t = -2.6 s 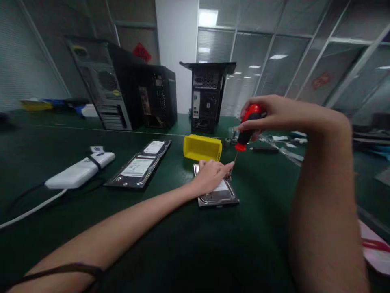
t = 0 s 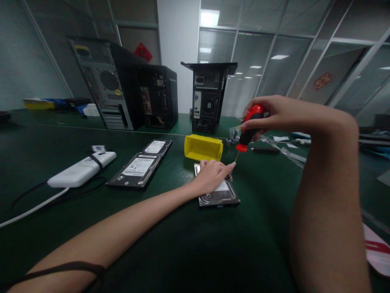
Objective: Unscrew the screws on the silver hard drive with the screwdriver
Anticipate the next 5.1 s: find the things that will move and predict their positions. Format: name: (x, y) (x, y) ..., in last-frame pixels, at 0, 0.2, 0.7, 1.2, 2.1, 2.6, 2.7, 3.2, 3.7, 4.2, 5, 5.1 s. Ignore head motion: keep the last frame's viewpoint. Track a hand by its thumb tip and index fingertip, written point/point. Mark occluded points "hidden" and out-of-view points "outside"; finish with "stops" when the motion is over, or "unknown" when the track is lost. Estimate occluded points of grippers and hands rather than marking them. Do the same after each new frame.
left hand: (235, 163)/(230, 183) (234, 163)/(231, 183) (236, 163)/(231, 184) (235, 166)/(231, 183) (236, 175)/(233, 182) stops
right hand: (237, 127)/(246, 124) (237, 128)/(245, 125) (238, 130)/(245, 123) (240, 130)/(245, 123) (235, 129)/(244, 124) (232, 127)/(243, 126) (233, 126)/(244, 126) (234, 122)/(236, 120) (232, 119)/(239, 119) stops

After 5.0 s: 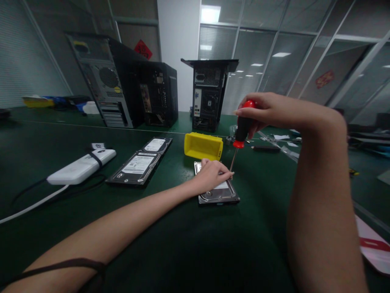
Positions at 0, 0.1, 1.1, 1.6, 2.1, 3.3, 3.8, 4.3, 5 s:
left hand: (234, 174)/(231, 184) (235, 174)/(231, 184) (235, 174)/(232, 183) (235, 174)/(232, 182) (236, 171)/(233, 180) (236, 172)/(235, 174) stops

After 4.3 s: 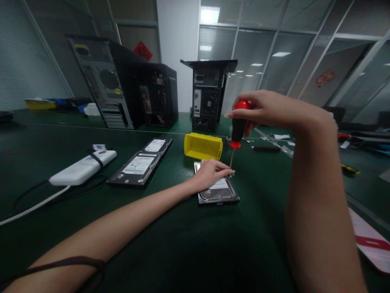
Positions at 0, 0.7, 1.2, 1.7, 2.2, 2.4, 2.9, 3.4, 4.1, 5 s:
red and black screwdriver: (237, 134) (238, 133) (238, 134) (240, 136) (245, 132) (267, 123) (272, 123) (272, 125) (275, 131) (279, 129)
left hand: (235, 172)/(234, 174) (235, 172)/(234, 174) (235, 172)/(234, 175) (235, 174)/(234, 176) (235, 176)/(235, 176) (233, 177)/(235, 177) (232, 178)/(233, 176) (229, 176)/(230, 181) (230, 172)/(229, 172) (235, 171)/(235, 172)
right hand: (224, 118)/(233, 119) (224, 118)/(234, 119) (224, 119)/(235, 120) (232, 114)/(237, 120) (238, 109)/(248, 117) (275, 92)/(277, 106) (277, 92)/(281, 106) (271, 96)/(280, 109) (271, 105)/(277, 116) (279, 102)/(282, 114)

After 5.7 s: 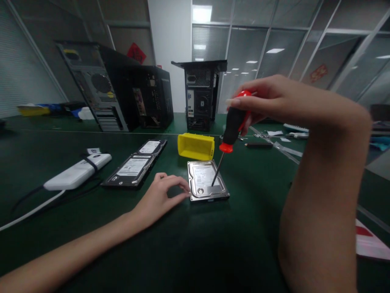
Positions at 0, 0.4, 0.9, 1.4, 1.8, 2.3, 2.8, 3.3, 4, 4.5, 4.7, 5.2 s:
red and black screwdriver: (230, 134) (199, 141) (195, 144) (194, 148) (195, 150) (194, 150) (193, 149) (196, 147) stops
left hand: (189, 194)/(189, 192) (190, 192)/(189, 181) (189, 194)/(190, 182) (192, 197)/(191, 183) (194, 197)/(193, 182) (194, 199)/(193, 183) (194, 205)/(193, 196) (194, 202)/(192, 197) (195, 203)/(189, 205) stops
right hand: (224, 103)/(229, 115) (189, 119)/(195, 123) (183, 127)/(191, 129) (177, 132)/(191, 134) (181, 137)/(195, 134) (178, 137)/(192, 135) (180, 126)/(188, 131) (186, 124)/(191, 128) (181, 124)/(191, 129) (183, 120)/(190, 127) stops

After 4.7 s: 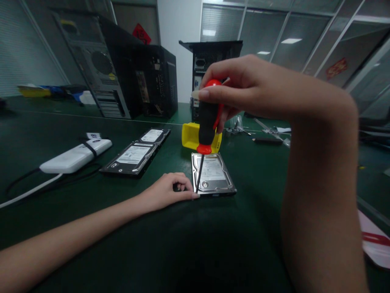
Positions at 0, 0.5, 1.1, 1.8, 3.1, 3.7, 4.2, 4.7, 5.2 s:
red and black screwdriver: (207, 133) (207, 134) (207, 133) (206, 132) (203, 133) (204, 132) (201, 133) (199, 134) (198, 135)
right hand: (193, 97)/(201, 108) (195, 96)/(200, 105) (193, 98)/(199, 107) (191, 99)/(201, 107) (187, 100)/(199, 109) (179, 101)/(207, 103) (189, 98)/(180, 99) (170, 108)/(182, 110) (177, 101)/(171, 101)

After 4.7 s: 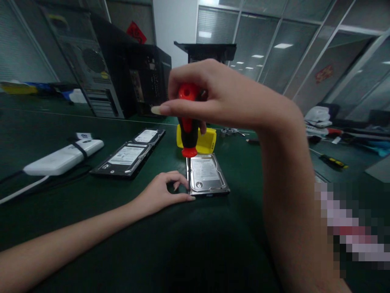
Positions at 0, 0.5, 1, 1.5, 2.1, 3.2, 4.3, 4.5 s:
right hand: (159, 110)/(171, 112) (165, 104)/(160, 103) (185, 84)/(165, 107) (169, 98)/(158, 103) (173, 91)/(159, 98) (161, 95)/(154, 111) (165, 90)/(158, 110) (160, 96)/(152, 106)

